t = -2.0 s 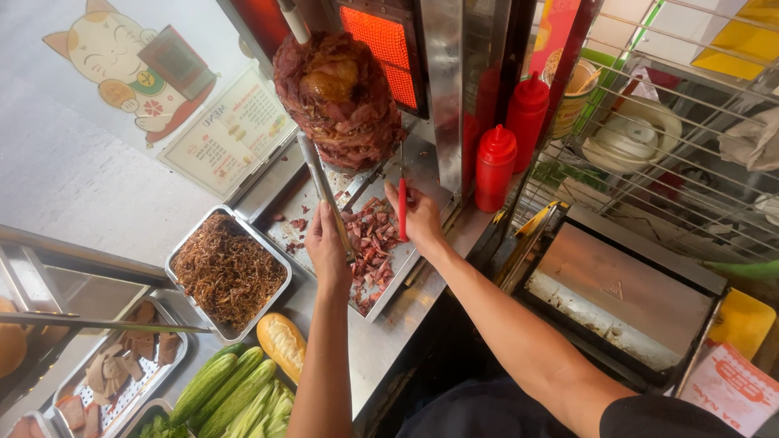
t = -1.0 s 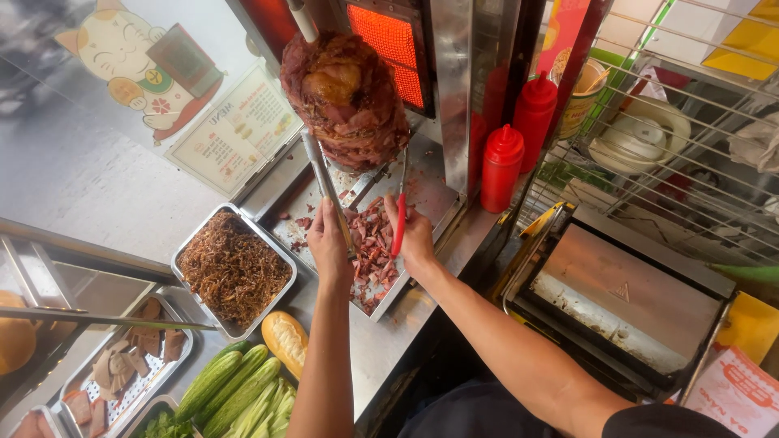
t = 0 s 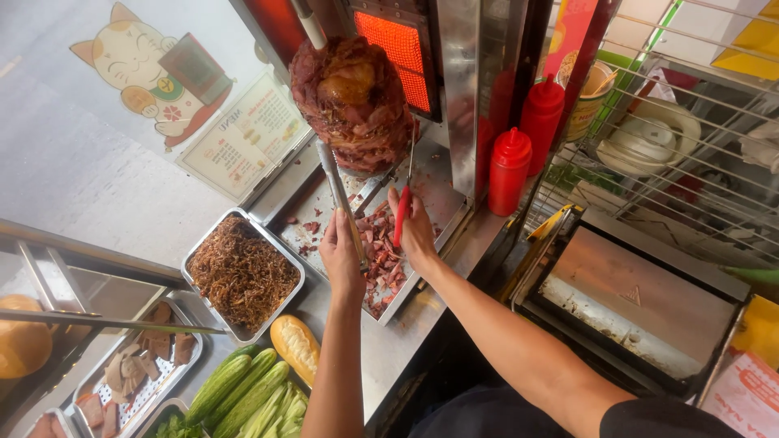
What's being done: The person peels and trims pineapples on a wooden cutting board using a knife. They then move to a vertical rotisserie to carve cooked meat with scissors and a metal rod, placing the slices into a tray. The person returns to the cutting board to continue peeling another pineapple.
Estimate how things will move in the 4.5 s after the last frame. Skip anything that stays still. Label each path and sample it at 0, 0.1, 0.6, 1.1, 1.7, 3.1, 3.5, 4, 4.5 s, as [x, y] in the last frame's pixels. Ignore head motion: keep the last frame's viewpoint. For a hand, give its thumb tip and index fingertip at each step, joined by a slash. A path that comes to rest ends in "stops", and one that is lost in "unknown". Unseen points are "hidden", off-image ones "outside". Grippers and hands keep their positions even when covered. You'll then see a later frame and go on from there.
metal tongs: [340, 198] [340, 198] [340, 198] [337, 196] [351, 207] [366, 230] [368, 215] [360, 212] [352, 217]
red-handled scissors: [407, 192] [407, 191] [406, 186] [406, 180] [406, 205] [459, 244] [424, 198] [413, 183] [427, 211]
left hand: [342, 212]/[341, 203] [343, 212]/[341, 204] [342, 211]/[340, 202] [337, 208]/[336, 199] [361, 225]/[355, 214] [373, 258]/[368, 241] [374, 242]/[371, 226] [369, 238]/[365, 224] [357, 234]/[353, 223]
right hand: [385, 189]/[400, 195] [382, 188]/[396, 194] [380, 186]/[398, 190] [390, 179]/[391, 194] [385, 205]/[390, 224] [443, 255]/[444, 255] [407, 197]/[412, 213] [393, 182]/[402, 203] [411, 210]/[412, 229]

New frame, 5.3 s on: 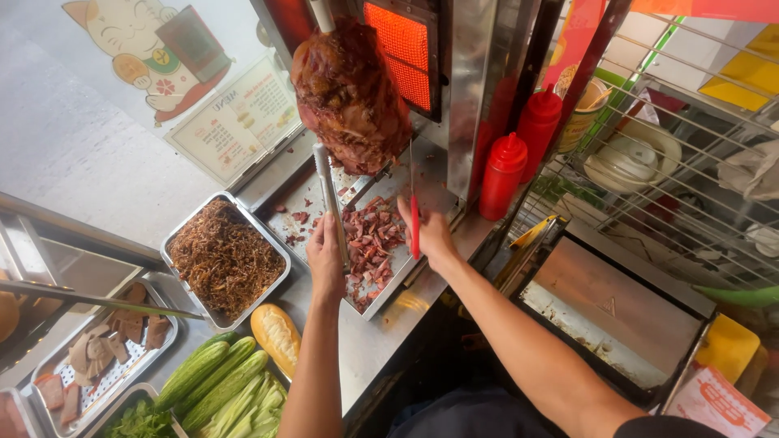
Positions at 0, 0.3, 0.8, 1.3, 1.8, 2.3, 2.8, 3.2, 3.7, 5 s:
metal tongs: [331, 204] [329, 236] [342, 284] [361, 246] [382, 230] [327, 336] [321, 339] [321, 339] [321, 339] hidden
red-handled scissors: [413, 201] [399, 262] [383, 264] [383, 264] [383, 264] [383, 264] [383, 264] [383, 261] [356, 339] hidden
left hand: [330, 215]/[338, 209] [338, 253]/[337, 245] [340, 298]/[354, 298] [371, 281]/[360, 263] [393, 253]/[381, 245] [336, 352]/[324, 356] [349, 344]/[322, 342] [359, 375]/[332, 364] [340, 374]/[329, 361] outside
right hand: [396, 204]/[405, 225] [391, 284]/[408, 268] [411, 250]/[419, 273] [537, 85]/[542, 114] [525, 84]/[529, 95] [529, 79]/[542, 99] [470, 198]/[468, 213] [406, 267]/[412, 265] [387, 338]/[386, 333] unknown

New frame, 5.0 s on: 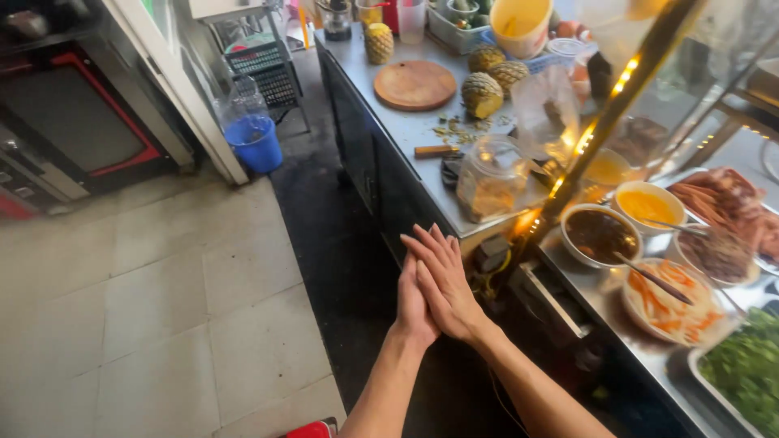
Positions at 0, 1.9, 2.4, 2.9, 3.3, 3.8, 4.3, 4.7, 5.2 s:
small greenish partly peeled pineapple: [379, 43] [372, 14] [354, 21] [352, 11] outside [407, 14] [413, 23] stops
large knife with wooden handle: [455, 150] hidden hidden hidden [450, 50] [414, 52] [408, 42] [408, 44] [417, 39]
left hand: [412, 245]/[443, 228] [389, 33]/[376, 17] [362, 53]/[351, 37] [366, 33]/[362, 30] [381, 30]/[394, 23] [399, 65]/[426, 50] [403, 68]/[425, 49] [404, 63]/[425, 45] [404, 60]/[424, 46]

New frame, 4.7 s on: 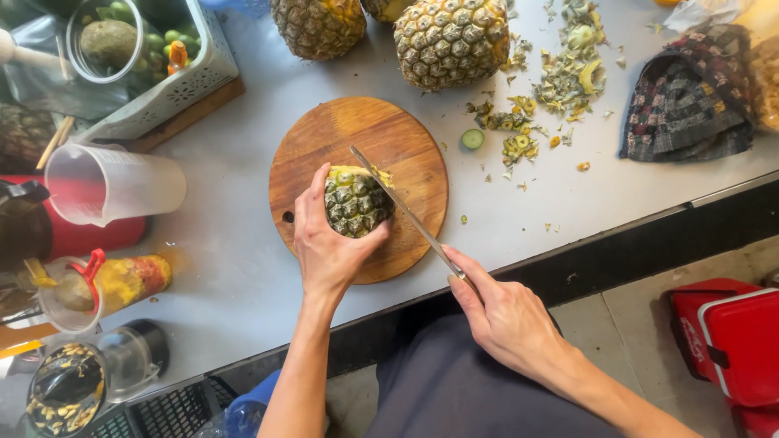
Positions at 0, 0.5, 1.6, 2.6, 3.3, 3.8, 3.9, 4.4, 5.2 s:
small greenish partly peeled pineapple: [358, 203] [343, 208] [356, 215] [346, 216] [331, 214] [359, 213] [355, 212] [339, 215] [298, 213]
large knife with wooden handle: [409, 215] [377, 187] [403, 207] [408, 222] [392, 207] [397, 197] [384, 183] [400, 217] [410, 201]
left hand: [383, 220]/[322, 161] [370, 218]/[308, 160] [388, 227]/[324, 170] [365, 229]/[314, 171] [360, 207]/[295, 167] [390, 204]/[322, 171] [386, 204]/[319, 170] [358, 202]/[307, 177] [273, 199]/[261, 182]
right hand: [453, 276]/[439, 245] [424, 247]/[411, 222] [444, 267]/[432, 234] [453, 277]/[436, 254] [437, 260]/[423, 232] [439, 259]/[425, 231] [432, 250]/[417, 222] [439, 268]/[422, 244] [442, 243]/[430, 235]

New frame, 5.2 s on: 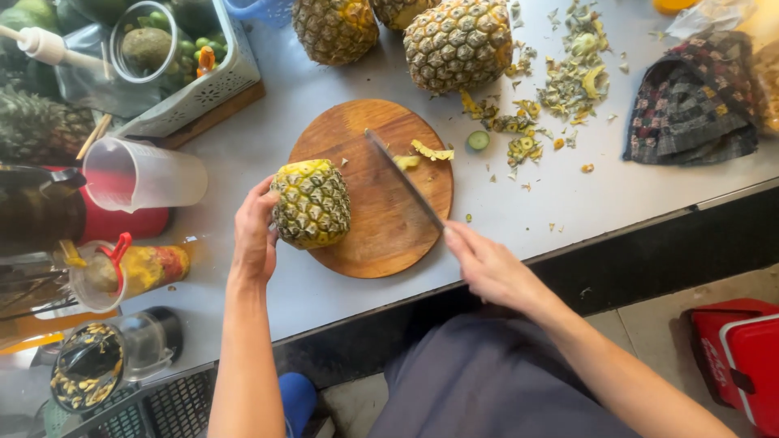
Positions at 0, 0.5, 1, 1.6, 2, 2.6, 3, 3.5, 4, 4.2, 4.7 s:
small greenish partly peeled pineapple: [310, 204] [360, 209] [356, 210] [343, 212] [340, 216] [302, 210] [348, 212] [343, 212] [337, 217] [331, 218] [236, 191]
large knife with wooden handle: [416, 195] [398, 198] [404, 209] [374, 182] [377, 189] [428, 185] [384, 199] [390, 207] [366, 186] [393, 208] [437, 181]
left hand: [287, 189]/[278, 174] [390, 203]/[327, 167] [380, 210]/[322, 174] [356, 212]/[315, 179] [348, 215]/[315, 179] [327, 192]/[283, 178] [380, 212]/[317, 176] [367, 211]/[312, 180] [359, 220]/[308, 183] [343, 219]/[301, 189] [266, 188]/[214, 163]
right hand: [446, 235]/[436, 229] [442, 257]/[431, 230] [442, 263]/[428, 236] [418, 238]/[402, 218] [415, 233]/[400, 218] [452, 228]/[443, 209] [430, 257]/[418, 230] [429, 259]/[417, 232] [407, 240]/[395, 220] [422, 239]/[412, 233] [464, 223]/[460, 209]

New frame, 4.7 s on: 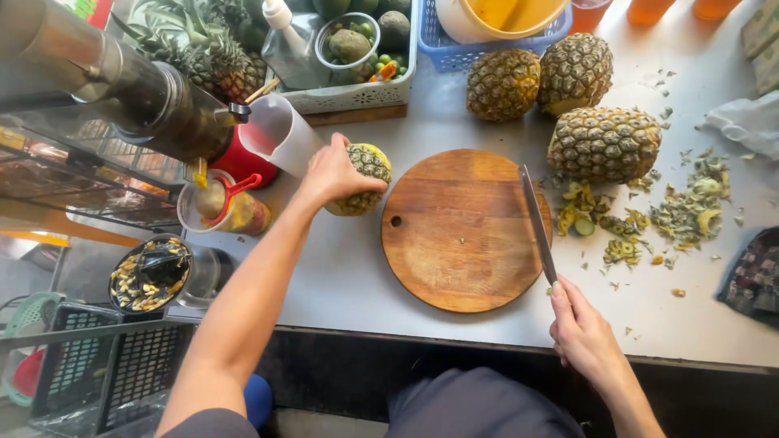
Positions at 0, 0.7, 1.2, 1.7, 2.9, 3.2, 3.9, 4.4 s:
small greenish partly peeled pineapple: [357, 179] [311, 248] [295, 275] [261, 322] [208, 330] [220, 285] [262, 308] [261, 308]
large knife with wooden handle: [543, 243] [492, 240] stops
dark checkered cloth: [753, 277] [753, 277] outside [439, 121] [311, 279] [281, 330] [296, 318] [296, 318]
translucent plastic measuring jug: [280, 134] [280, 134] [280, 134] [280, 134] [279, 183] [286, 202] [297, 150] [225, 139]
left hand: [386, 187]/[347, 149] [333, 252]/[297, 215] [315, 275]/[278, 244] [277, 325]/[246, 292] [221, 337]/[193, 300] [231, 292]/[201, 250] [275, 311]/[248, 279] [271, 305]/[246, 278]
right hand: [555, 290]/[547, 277] [596, 261]/[610, 238] outside [447, 126]/[455, 100] [313, 304]/[281, 283] [279, 334]/[257, 323] [338, 153]/[322, 137] [272, 174]/[243, 168]

